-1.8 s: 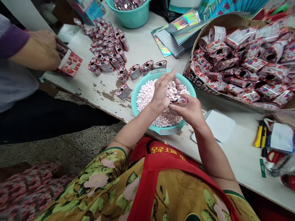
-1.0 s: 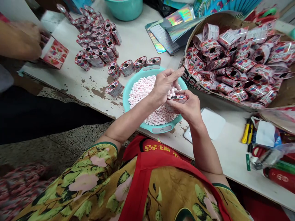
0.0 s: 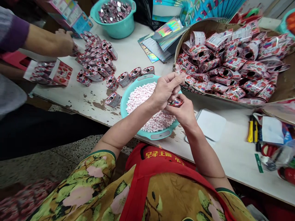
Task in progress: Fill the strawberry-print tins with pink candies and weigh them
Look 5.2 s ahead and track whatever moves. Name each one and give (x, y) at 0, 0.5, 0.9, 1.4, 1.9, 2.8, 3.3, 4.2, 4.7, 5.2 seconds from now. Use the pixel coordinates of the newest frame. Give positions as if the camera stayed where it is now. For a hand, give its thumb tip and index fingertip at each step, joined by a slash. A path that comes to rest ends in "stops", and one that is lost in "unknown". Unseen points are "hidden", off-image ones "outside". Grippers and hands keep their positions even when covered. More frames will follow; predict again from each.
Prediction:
strawberry-print tin: (175, 103) (177, 106) (192, 114) (199, 119) (220, 119) (218, 121) stops
strawberry-print tin: hidden hidden hidden hidden hidden hidden hidden (215, 98) (169, 104) (166, 102)
left hand: (189, 68)/(182, 83) (200, 83)/(184, 94) (164, 94)/(161, 97) (203, 115)/(197, 115) (166, 99)/(166, 97) (161, 103)/(157, 102) (156, 95)/(154, 97) (147, 81)/(150, 89) (152, 65)/(160, 78) (168, 72)/(163, 81)
right hand: (163, 106)/(170, 101) (165, 109)/(171, 104) (184, 115)/(189, 107) (189, 117)/(192, 110) (214, 118)/(222, 115) unknown

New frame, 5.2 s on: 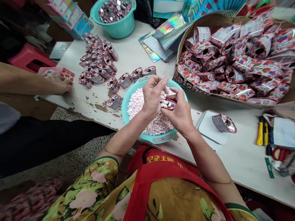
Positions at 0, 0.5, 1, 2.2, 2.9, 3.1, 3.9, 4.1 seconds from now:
strawberry-print tin: (169, 105) (170, 103) (177, 107) (219, 130) (224, 125) (227, 122) (191, 123) (193, 122)
left hand: (170, 73)/(164, 83) (172, 73)/(167, 82) (192, 74)/(182, 83) (144, 79)/(148, 86) (154, 93)/(159, 97) (156, 94)/(159, 100) (180, 92)/(189, 110) (182, 95)/(191, 111)
right hand: (162, 108)/(167, 88) (163, 107)/(169, 86) (168, 108)/(174, 89) (210, 130)/(232, 117) (217, 128)/(233, 125) (220, 123)/(230, 121) (191, 123)/(190, 116) (193, 124)/(193, 117)

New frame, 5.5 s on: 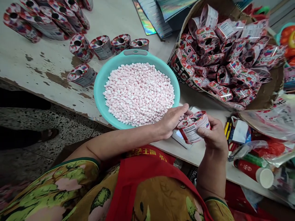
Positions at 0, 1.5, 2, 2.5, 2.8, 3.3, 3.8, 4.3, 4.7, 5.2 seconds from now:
strawberry-print tin: hidden (214, 143) (206, 130) (198, 125) (198, 125) (198, 125) (198, 125) (198, 125) (198, 125) (203, 129)
strawberry-print tin: (194, 128) hidden (82, 40) hidden hidden hidden hidden hidden hidden hidden
right hand: (196, 131)/(194, 118) (220, 142)/(236, 144) (205, 133)/(213, 131) (217, 141)/(220, 139) (213, 143)/(217, 142) (210, 145)/(213, 144) (210, 148)/(213, 146) (210, 146)/(212, 145) (210, 146)/(212, 144) (202, 132)/(206, 127)

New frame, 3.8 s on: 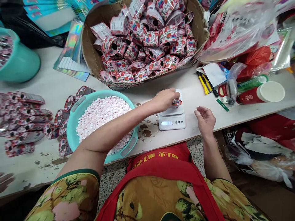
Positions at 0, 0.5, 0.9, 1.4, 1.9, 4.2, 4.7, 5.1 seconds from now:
strawberry-print tin: (176, 103) (176, 103) (176, 103) (174, 104) (172, 125) (145, 87) (70, 151) (47, 148)
strawberry-print tin: hidden hidden hidden hidden hidden (207, 106) (198, 106) (185, 106)
left hand: (173, 101)/(176, 102) (156, 98)/(160, 97) (161, 100)/(164, 100) (147, 106)/(149, 104) (156, 112)/(163, 114) (142, 100)/(146, 99) (72, 156)/(72, 157) (57, 138)/(59, 138)
right hand: (195, 111)/(198, 108) (193, 110)/(197, 107) (192, 110)/(196, 106) (168, 109)/(172, 101) (167, 129)/(169, 120) (210, 106)/(212, 101) unknown

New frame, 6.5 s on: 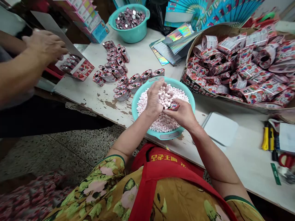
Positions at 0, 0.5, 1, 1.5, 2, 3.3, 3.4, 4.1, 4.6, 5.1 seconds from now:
strawberry-print tin: (172, 107) (173, 106) (175, 104) (177, 104) (179, 106) (226, 127) stops
strawberry-print tin: hidden hidden hidden hidden hidden (276, 84) (291, 87) (174, 104) (174, 101) (175, 99)
left hand: (162, 73)/(167, 83) (173, 79)/(169, 84) (174, 78)/(171, 85) (175, 70)/(173, 85) (178, 68)/(178, 85) (167, 88)/(164, 94) (161, 83)/(161, 95) (160, 69)/(164, 84) (170, 70)/(166, 84) (173, 67)/(172, 82)
right hand: (164, 110)/(167, 106) (167, 110)/(168, 104) (168, 109)/(170, 103) (170, 108)/(170, 100) (169, 108)/(171, 100) (277, 81)/(270, 85) outside/(276, 84) (167, 108)/(166, 99) (168, 105)/(169, 102) (171, 104)/(170, 96)

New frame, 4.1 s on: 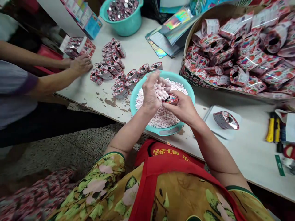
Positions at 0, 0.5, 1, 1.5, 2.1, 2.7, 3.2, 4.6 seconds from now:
strawberry-print tin: (226, 120) (226, 120) (226, 120) (226, 120) (226, 120) (227, 121) (226, 138) (252, 163)
strawberry-print tin: (171, 99) (172, 96) (173, 93) (177, 97) (252, 132) (254, 137) (240, 122) (240, 122)
left hand: (154, 62)/(159, 78) (164, 62)/(162, 79) (168, 59)/(168, 75) (171, 58)/(177, 72) (187, 84)/(181, 94) (221, 119)/(220, 123) (224, 138)/(222, 141) (208, 125)/(206, 131)
right hand: (164, 104)/(163, 94) (166, 100)/(167, 98) (169, 99)/(168, 91) (169, 101)/(170, 91) (246, 132)/(254, 123) (249, 134)/(259, 131) (212, 143)/(217, 132) (247, 164)/(260, 162)

